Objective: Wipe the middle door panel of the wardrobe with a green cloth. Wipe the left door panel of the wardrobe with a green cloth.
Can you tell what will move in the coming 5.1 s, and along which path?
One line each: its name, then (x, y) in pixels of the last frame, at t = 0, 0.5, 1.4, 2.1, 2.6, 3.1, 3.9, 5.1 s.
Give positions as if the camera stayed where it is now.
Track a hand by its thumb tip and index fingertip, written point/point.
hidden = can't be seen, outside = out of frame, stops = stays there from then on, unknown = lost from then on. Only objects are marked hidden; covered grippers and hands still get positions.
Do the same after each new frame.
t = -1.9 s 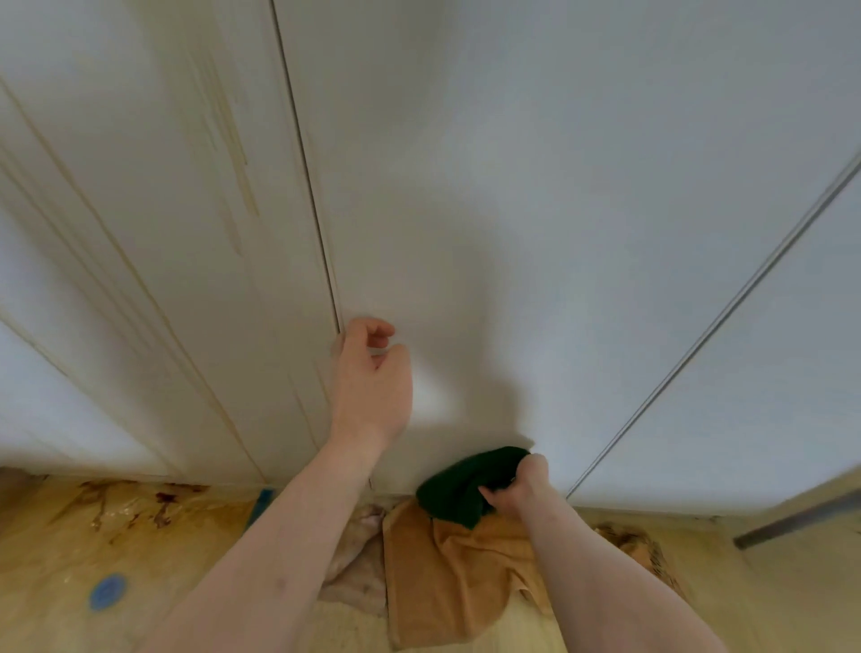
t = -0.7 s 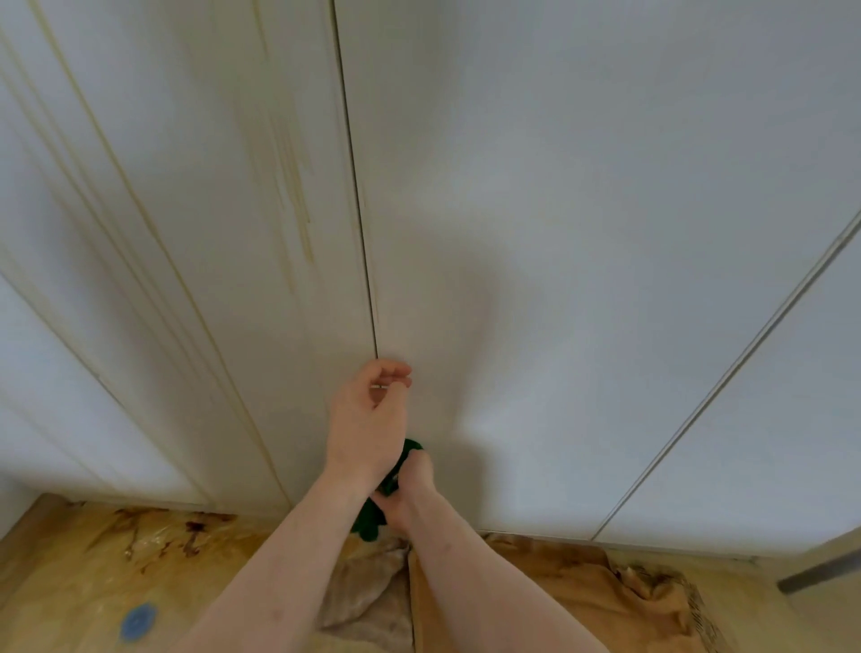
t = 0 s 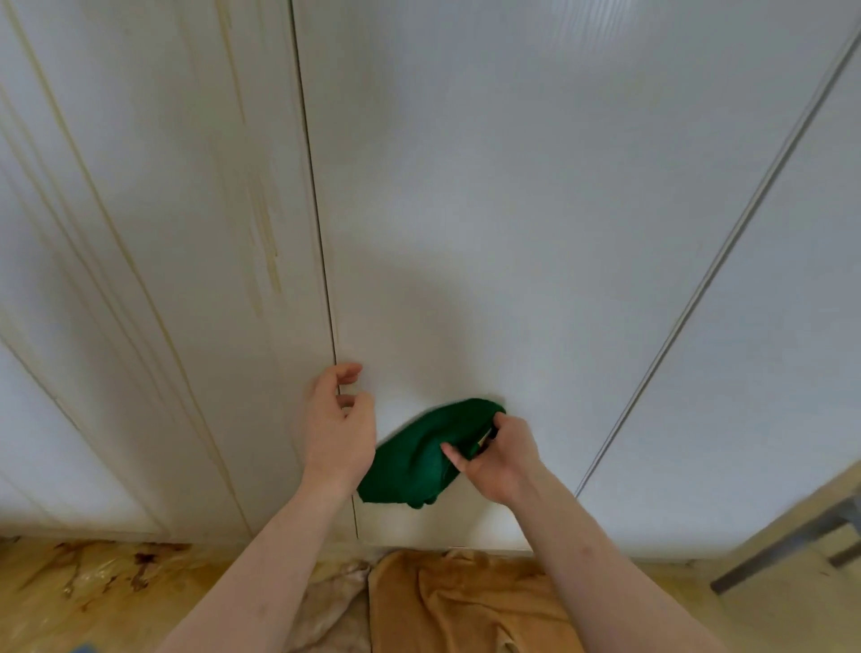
green cloth: (424, 455) (558, 467) (389, 412) (502, 204) outside hidden hidden hidden
left hand: (359, 392)/(360, 362) (384, 393)/(370, 362) (359, 448)/(370, 430) (477, 199)/(460, 72) outside unknown
right hand: (483, 423)/(464, 419) (598, 429)/(599, 445) (414, 364)/(415, 369) outside/(677, 31) unknown

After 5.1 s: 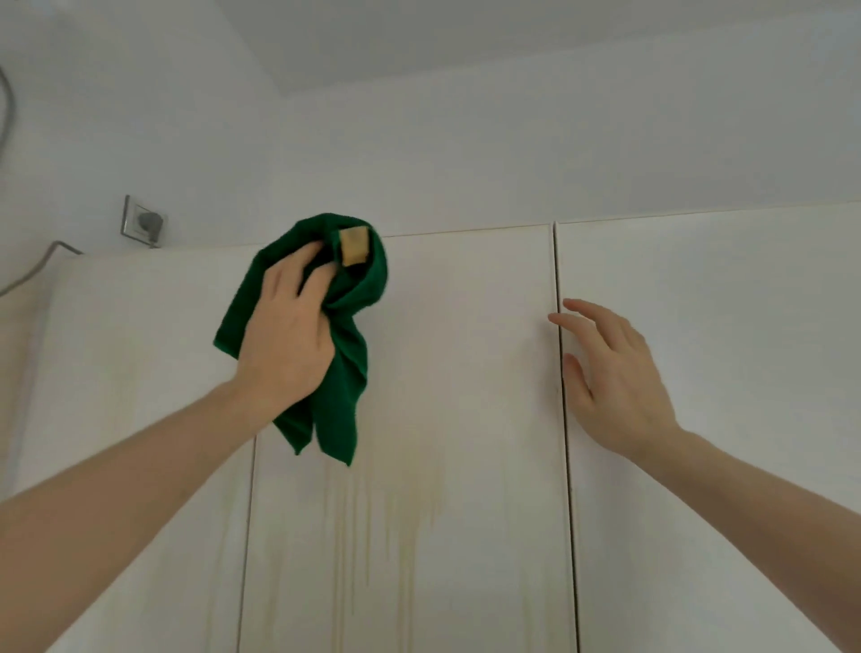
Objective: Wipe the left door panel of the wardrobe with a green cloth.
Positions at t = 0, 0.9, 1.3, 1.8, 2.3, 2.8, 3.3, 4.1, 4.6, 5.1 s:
green cloth: (312, 318) (314, 355) (443, 335) (373, 327) (263, 372) (267, 368) (420, 341) (267, 384) (398, 413) (474, 414)
left hand: (315, 305)/(328, 261) (336, 351)/(339, 313) (466, 347)/(478, 313) (378, 324)/(393, 291) (288, 344)/(282, 313) (302, 346)/(291, 313) (460, 344)/(458, 307) (307, 362)/(293, 330) (428, 425)/(436, 379) (486, 409)/(505, 359)
right hand: (577, 361)/(559, 320) (562, 368)/(560, 324) (568, 371)/(562, 332) (573, 371)/(564, 349) (571, 376)/(559, 350) (569, 373)/(560, 350) (573, 371)/(562, 350) (571, 375)/(564, 352) (568, 376)/(559, 353) (558, 381)/(556, 348)

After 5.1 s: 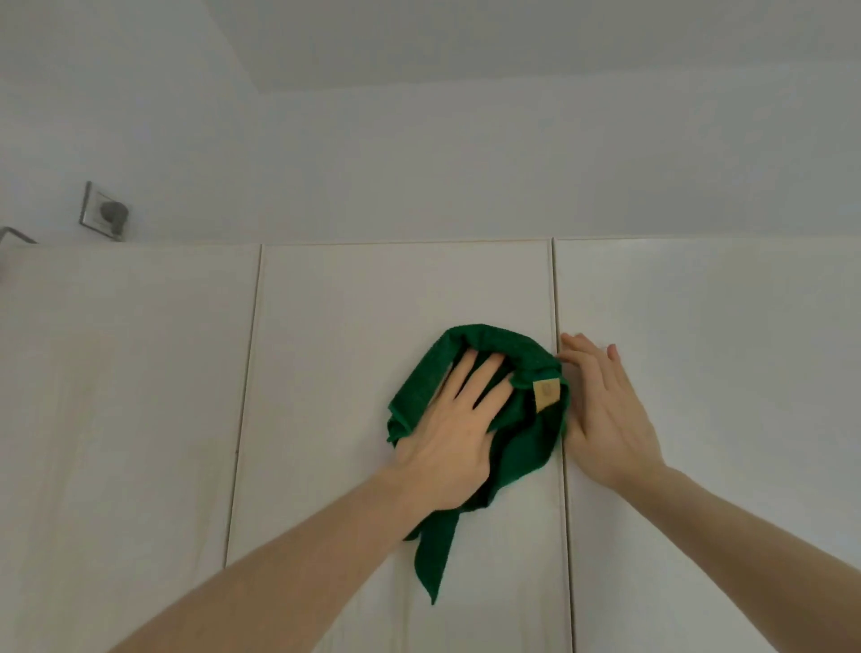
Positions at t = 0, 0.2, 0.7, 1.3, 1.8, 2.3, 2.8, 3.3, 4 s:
green cloth: (478, 424) (390, 412) (267, 502) (475, 503) (364, 488) (208, 484) (337, 527) (480, 537) (294, 478)
left hand: (489, 419)/(508, 369) (407, 392)/(413, 334) (305, 478)/(300, 422) (499, 522)/(518, 463) (368, 491)/(395, 441) (247, 466)/(245, 411) (368, 532)/(378, 475) (495, 548)/(521, 494) (332, 465)/(329, 415)
right hand: (561, 392)/(556, 360) (563, 425)/(547, 384) (556, 457)/(551, 404) (545, 464)/(551, 407) (565, 457)/(555, 407) stops

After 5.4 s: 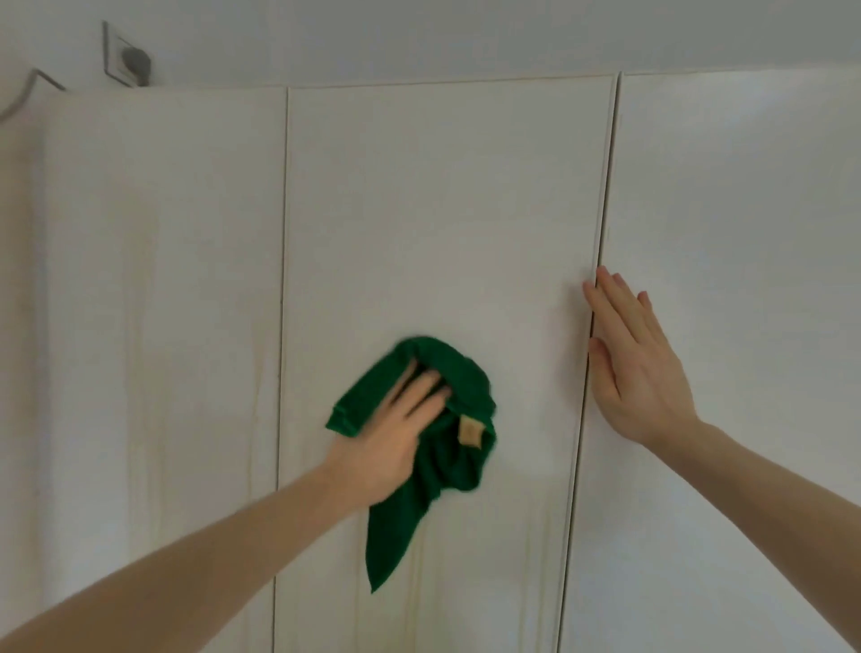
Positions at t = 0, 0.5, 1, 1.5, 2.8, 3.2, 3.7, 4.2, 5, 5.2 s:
green cloth: (417, 428) (297, 397) (465, 471) (448, 444) (517, 497) (430, 525) (279, 416) (328, 354) (320, 522) (299, 470)
left hand: (410, 427)/(441, 385) (336, 392)/(323, 354) (482, 495)/(508, 453) (445, 442)/(476, 398) (519, 510)/(558, 468) (412, 536)/(454, 516) (291, 424)/(309, 387) (351, 354)/(351, 314) (327, 522)/(348, 477) (319, 462)/(321, 422)
right hand: (604, 337)/(595, 282) (606, 387)/(604, 333) (601, 387)/(603, 336) (612, 389)/(604, 337) (609, 386)/(603, 338) (611, 387)/(604, 340) (607, 386)/(603, 337) (604, 387)/(604, 337) (603, 394)/(603, 338) (604, 435)/(599, 374)

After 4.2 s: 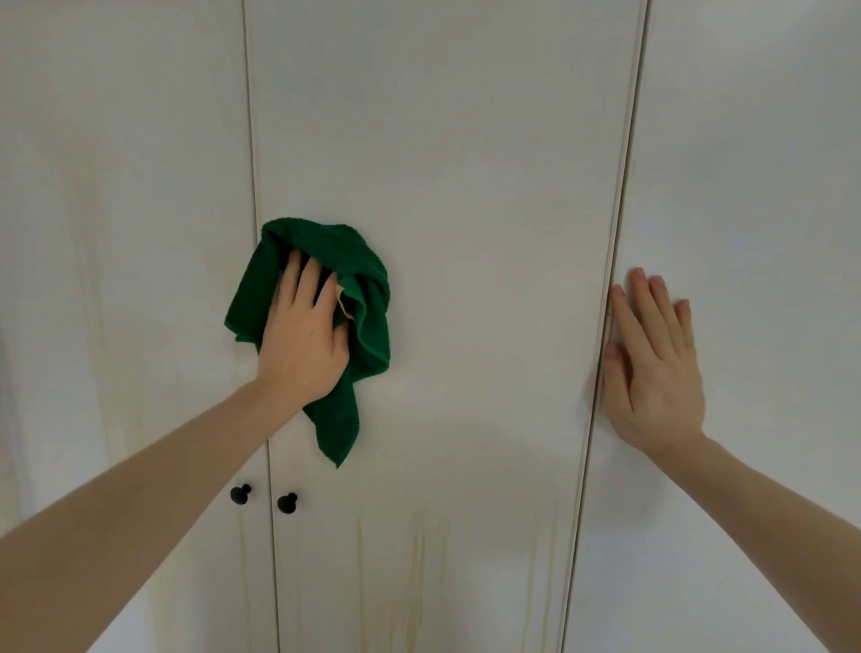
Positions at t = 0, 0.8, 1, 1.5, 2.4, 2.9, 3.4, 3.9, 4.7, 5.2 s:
green cloth: (312, 316) (315, 495) (289, 443) (408, 537) (444, 580) (275, 495) (367, 473) (499, 443) (503, 575) (445, 483)
left hand: (338, 315)/(336, 270) (323, 495)/(343, 447) (310, 434)/(309, 391) (430, 561)/(441, 511) (441, 589)/(469, 557) (289, 489)/(298, 443) (382, 469)/(394, 423) (531, 448)/(547, 402) (490, 592)/(531, 544) (453, 483)/(472, 446)
right hand: (623, 343)/(624, 287) (622, 351)/(624, 288) (624, 396)/(620, 328) (615, 432)/(623, 366) (612, 435)/(626, 367) (611, 435)/(626, 367) (613, 460)/(610, 396) (608, 455)/(612, 395) (612, 457)/(613, 398) (604, 464)/(611, 401)

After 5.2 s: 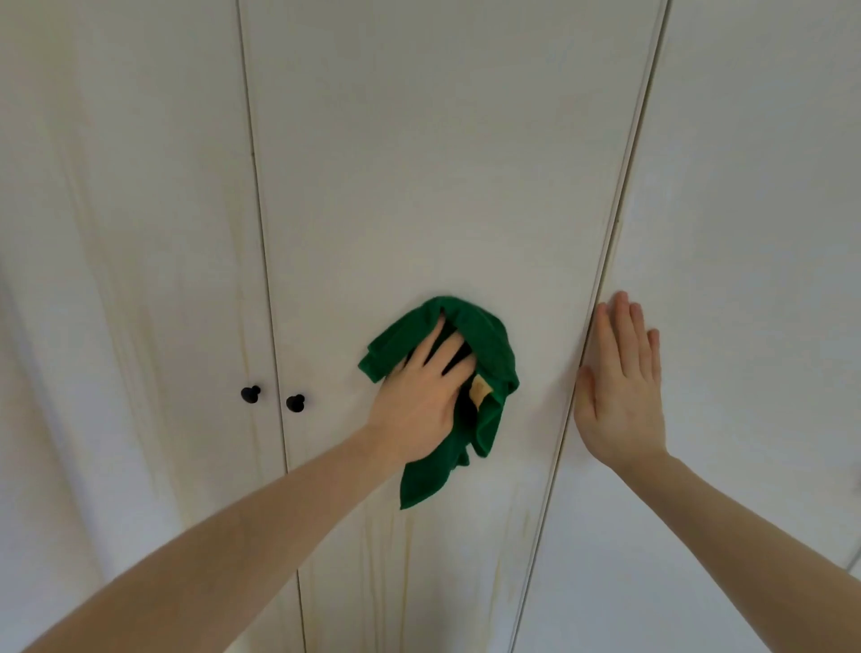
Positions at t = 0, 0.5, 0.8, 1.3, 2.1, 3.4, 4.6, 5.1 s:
green cloth: (447, 384) (401, 517) (367, 465) (313, 472) (519, 539) (466, 543) (478, 577) (435, 516)
left hand: (455, 383)/(473, 351) (383, 560)/(418, 518) (374, 473)/(381, 430) (344, 483)/(325, 433) (545, 554)/(544, 512) (500, 542)/(495, 496) (488, 608)/(516, 558) (435, 513)/(431, 462)
right hand: (598, 367)/(611, 309) (588, 367)/(612, 309) (589, 370)/(612, 311) (579, 432)/(593, 376) (596, 436)/(594, 378) (585, 446)/(587, 394) (607, 440)/(607, 383) (570, 448)/(575, 388)

